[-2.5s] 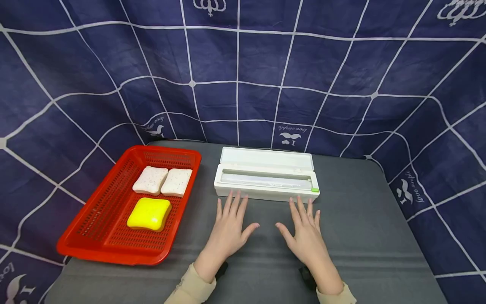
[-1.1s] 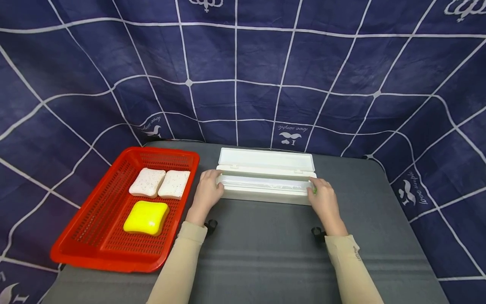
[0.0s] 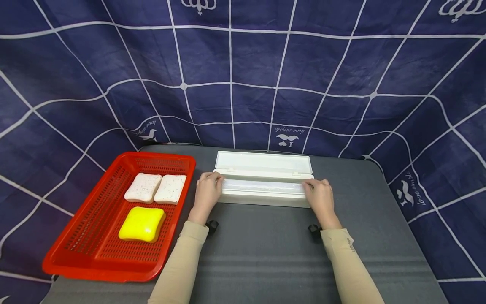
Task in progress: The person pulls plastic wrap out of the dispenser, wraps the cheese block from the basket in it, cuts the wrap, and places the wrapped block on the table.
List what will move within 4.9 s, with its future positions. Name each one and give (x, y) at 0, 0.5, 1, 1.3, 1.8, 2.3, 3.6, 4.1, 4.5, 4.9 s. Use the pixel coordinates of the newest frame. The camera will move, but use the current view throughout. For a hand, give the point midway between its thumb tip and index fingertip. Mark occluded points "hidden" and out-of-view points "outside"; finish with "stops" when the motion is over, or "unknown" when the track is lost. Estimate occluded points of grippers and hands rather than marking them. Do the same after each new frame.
clear plastic wrap sheet: (264, 186) (264, 184) (265, 181) (266, 177) (266, 169) (268, 159) (275, 141) (274, 161) (272, 194) (271, 223)
left hand: (219, 179) (217, 175) (216, 165) (214, 158) (211, 146) (208, 128) (200, 98) (192, 129) (185, 184) (184, 247)
right hand: (304, 184) (306, 180) (311, 173) (315, 168) (321, 155) (329, 137) (358, 112) (365, 149) (372, 207) (359, 262)

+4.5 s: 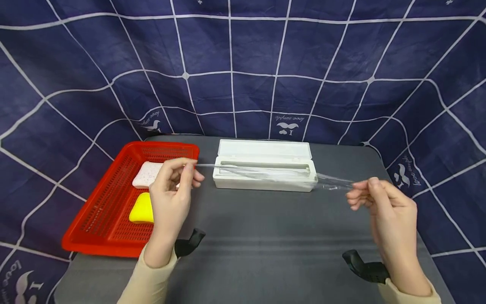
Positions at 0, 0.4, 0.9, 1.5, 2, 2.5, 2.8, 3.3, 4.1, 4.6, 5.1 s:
clear plastic wrap sheet: (270, 174) (270, 203) (267, 219) (266, 231) (263, 228) stops
left hand: (189, 165) (190, 223) (207, 262) (204, 275) (214, 271) (215, 265) (215, 263) (213, 262) (156, 205) (139, 193) (142, 207)
right hand: (363, 184) (352, 236) (324, 268) (320, 281) (308, 272) stops

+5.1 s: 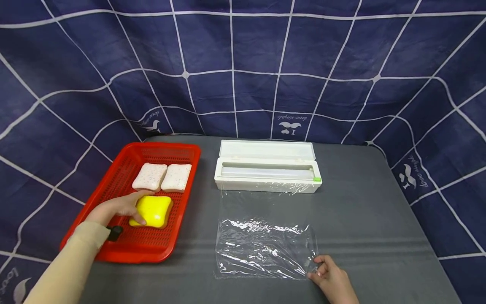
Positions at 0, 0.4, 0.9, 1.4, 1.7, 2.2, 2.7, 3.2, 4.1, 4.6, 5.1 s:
yellow cheese block: (151, 211) (150, 210) (154, 185) (224, 210) (256, 223) (270, 231) (268, 234) stops
clear plastic wrap sheet: (267, 231) (267, 231) (267, 231) (267, 231) (267, 231) (267, 231) (267, 231) (267, 231) (267, 227) (266, 223) (266, 221)
left hand: (142, 210) (139, 210) (139, 186) (211, 211) (246, 224) (262, 231) (259, 235) (238, 260) (218, 270) (218, 258) (216, 250)
right hand: (311, 273) (311, 272) (311, 272) (311, 272) (311, 272) (312, 272) (311, 272) (312, 271) (313, 275) (313, 260) (312, 251)

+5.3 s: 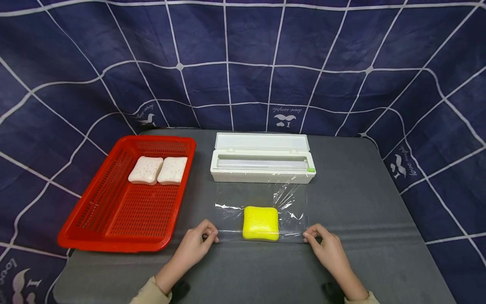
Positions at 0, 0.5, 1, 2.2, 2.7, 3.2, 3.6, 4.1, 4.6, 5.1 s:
yellow cheese block: (260, 223) (260, 223) (260, 223) (260, 223) (261, 223) (261, 223) (263, 219) (263, 208) (262, 199) (262, 197)
clear plastic wrap sheet: (261, 210) (262, 210) (262, 209) (261, 209) (261, 209) (261, 209) (263, 207) (263, 200) (262, 195) (262, 193)
left hand: (213, 236) (215, 233) (217, 234) (235, 241) (238, 242) (241, 243) (240, 241) (242, 215) (241, 200) (240, 194)
right hand: (304, 238) (301, 232) (300, 234) (284, 239) (278, 242) (276, 242) (279, 234) (280, 218) (279, 202) (279, 199)

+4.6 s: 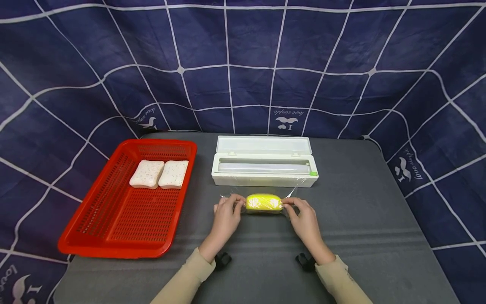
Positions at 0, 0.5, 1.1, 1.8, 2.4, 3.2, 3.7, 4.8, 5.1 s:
yellow cheese block: (264, 203) (263, 201) (263, 196) (263, 191) stops
clear plastic wrap sheet: (264, 199) (263, 197) (263, 194) (263, 190) (258, 188) stops
green sliding cutter: (314, 173) (314, 173) (314, 173) (314, 173) (313, 174) (311, 174) (314, 175) (293, 174) (282, 173)
left hand: (242, 204) (241, 198) (245, 197) (246, 190) (249, 181) (305, 173) (312, 175) (289, 175) (278, 174)
right hand: (281, 206) (280, 203) (277, 197) (276, 187) (300, 179) (303, 174) stops

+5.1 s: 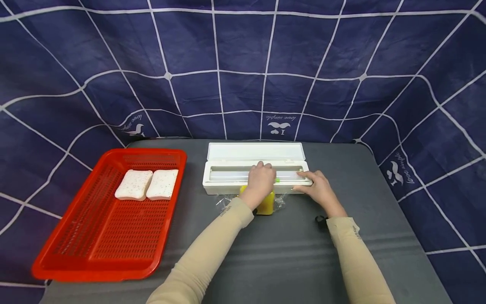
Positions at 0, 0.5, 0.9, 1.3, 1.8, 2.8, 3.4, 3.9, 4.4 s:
green sliding cutter: (276, 180) (253, 180) (225, 181) (207, 180) stops
left hand: (272, 181) (247, 180) (219, 181) (201, 181) (202, 190) (213, 196) (226, 211) (232, 204) (241, 204)
right hand: (296, 182) (296, 182) (296, 182) (296, 182) (296, 182) (296, 198) (286, 212) (276, 201) (272, 202)

